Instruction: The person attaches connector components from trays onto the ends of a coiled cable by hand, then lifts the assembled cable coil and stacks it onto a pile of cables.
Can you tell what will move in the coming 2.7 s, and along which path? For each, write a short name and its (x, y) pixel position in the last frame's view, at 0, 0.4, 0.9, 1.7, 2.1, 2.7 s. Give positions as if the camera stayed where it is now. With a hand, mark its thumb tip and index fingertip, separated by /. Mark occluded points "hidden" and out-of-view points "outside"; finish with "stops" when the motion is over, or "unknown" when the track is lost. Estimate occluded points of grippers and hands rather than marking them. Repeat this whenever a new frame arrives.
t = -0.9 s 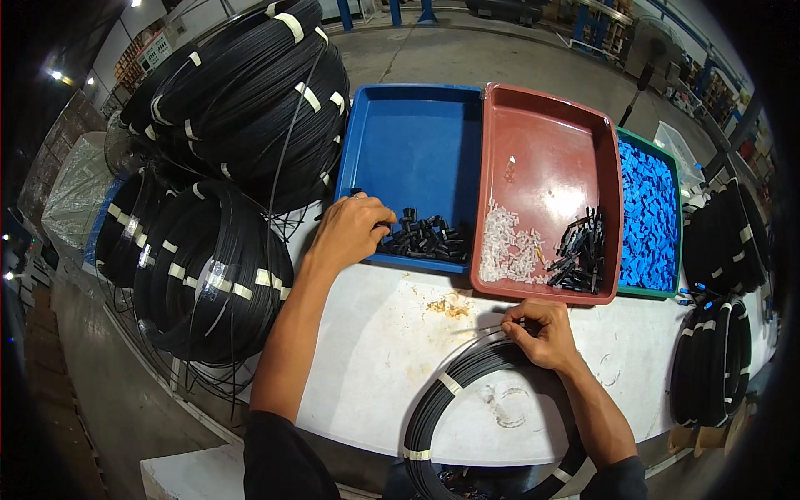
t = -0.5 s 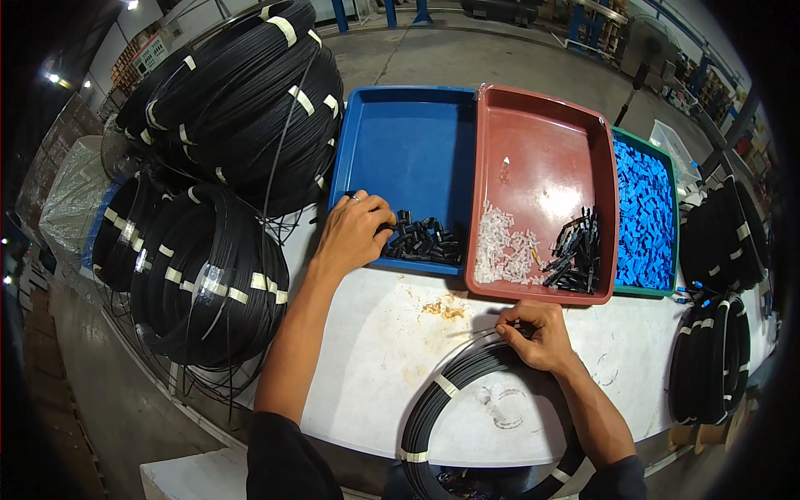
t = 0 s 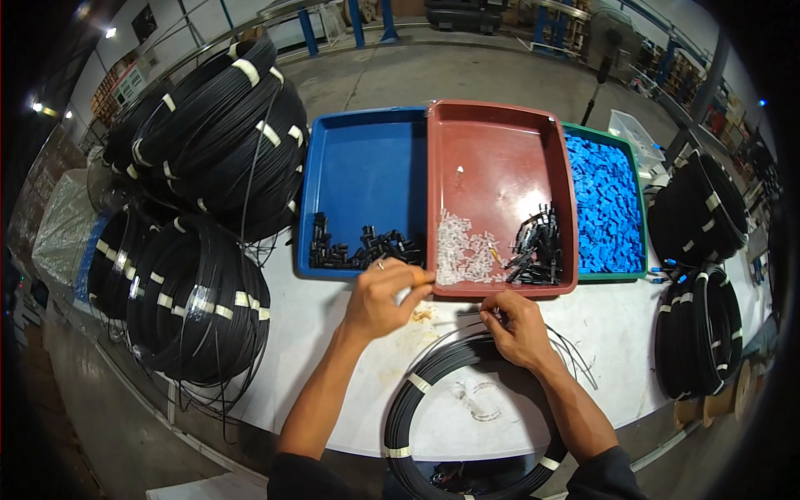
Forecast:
small black connector part: (431, 284) (464, 307) hidden hidden hidden hidden
small black connector part: hidden hidden hidden hidden (324, 221) (343, 222)
left hand: (427, 286)/(427, 277) (459, 313)/(463, 303) (404, 271)/(411, 263) (349, 244)/(356, 232) (318, 223)/(318, 215) (340, 216)/(338, 203)
right hand: (485, 314)/(487, 309) (498, 316)/(500, 314) (500, 315)/(503, 312) (497, 315)/(499, 311) (496, 315)/(499, 310) (487, 325)/(489, 321)

